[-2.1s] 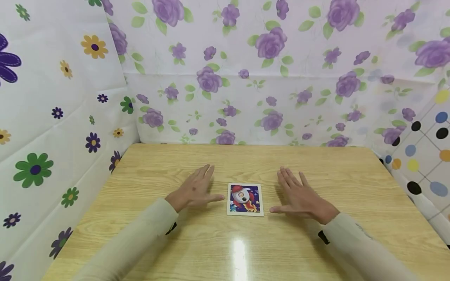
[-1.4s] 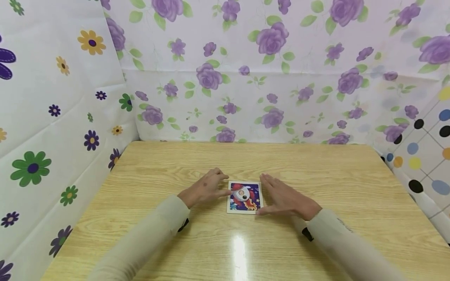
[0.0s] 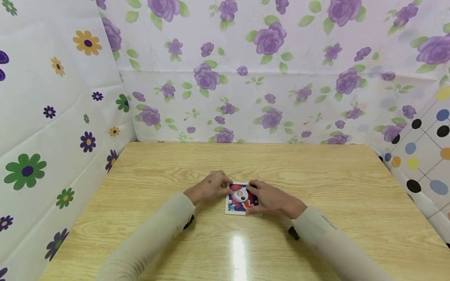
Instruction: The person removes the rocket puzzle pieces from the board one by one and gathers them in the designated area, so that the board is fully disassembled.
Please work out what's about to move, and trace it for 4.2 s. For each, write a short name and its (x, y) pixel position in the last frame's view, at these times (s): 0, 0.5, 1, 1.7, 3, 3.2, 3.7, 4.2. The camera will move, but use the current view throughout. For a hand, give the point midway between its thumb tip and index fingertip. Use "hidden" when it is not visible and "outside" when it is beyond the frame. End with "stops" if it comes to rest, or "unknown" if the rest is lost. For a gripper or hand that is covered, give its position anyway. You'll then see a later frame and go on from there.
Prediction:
red corner puzzle piece: (235, 188) (235, 189) (234, 188) (235, 188) (235, 187) (235, 186) (231, 185) (223, 185)
left hand: (231, 187) (231, 187) (230, 187) (230, 183) (229, 183) (229, 183) (226, 181) (218, 181)

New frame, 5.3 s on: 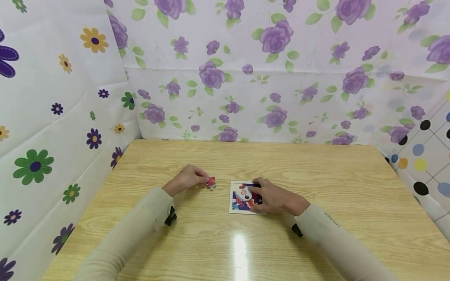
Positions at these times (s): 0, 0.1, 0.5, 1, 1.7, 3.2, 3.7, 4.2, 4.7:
left hand: (207, 178) (206, 178) (203, 178) (202, 176) (203, 174) (223, 176) (232, 181) (236, 184) (237, 186)

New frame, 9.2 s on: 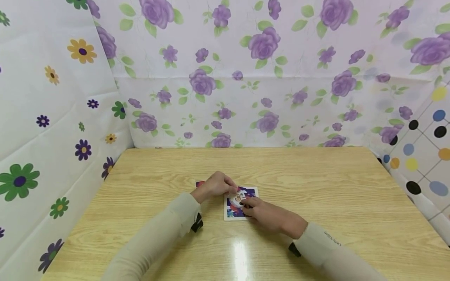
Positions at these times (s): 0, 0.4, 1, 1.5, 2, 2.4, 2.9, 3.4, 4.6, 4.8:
purple and white edge puzzle piece: (241, 191) (237, 190) (226, 187) (217, 185) (210, 186) (204, 190) (200, 192) (200, 189) (198, 191) (197, 192)
left hand: (234, 188) (229, 188) (218, 185) (209, 184) (202, 185) (196, 188) (192, 192) (193, 190) (190, 193) (190, 194)

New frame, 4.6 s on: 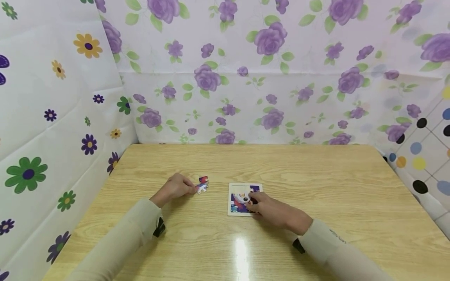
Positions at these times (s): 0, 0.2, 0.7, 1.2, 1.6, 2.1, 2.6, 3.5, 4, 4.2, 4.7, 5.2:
left hand: (194, 189) (194, 190) (191, 190) (206, 183) (223, 181) (237, 183) (243, 185) (246, 183) stops

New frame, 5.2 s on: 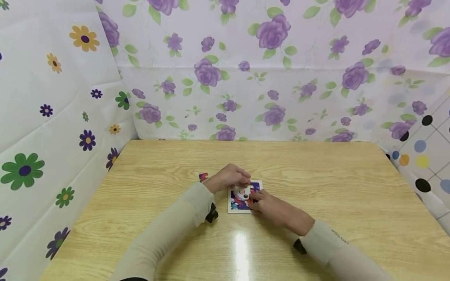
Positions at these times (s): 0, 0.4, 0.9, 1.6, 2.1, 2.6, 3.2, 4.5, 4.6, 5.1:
dark purple corner puzzle piece: (255, 187) (255, 186) (255, 186) (258, 184) (256, 185) (253, 182) (242, 182) (222, 183) (221, 184) (216, 186)
left hand: (247, 178) (247, 177) (246, 176) (252, 179) (250, 181) (246, 178) (236, 178) (216, 179) (216, 180) (210, 182)

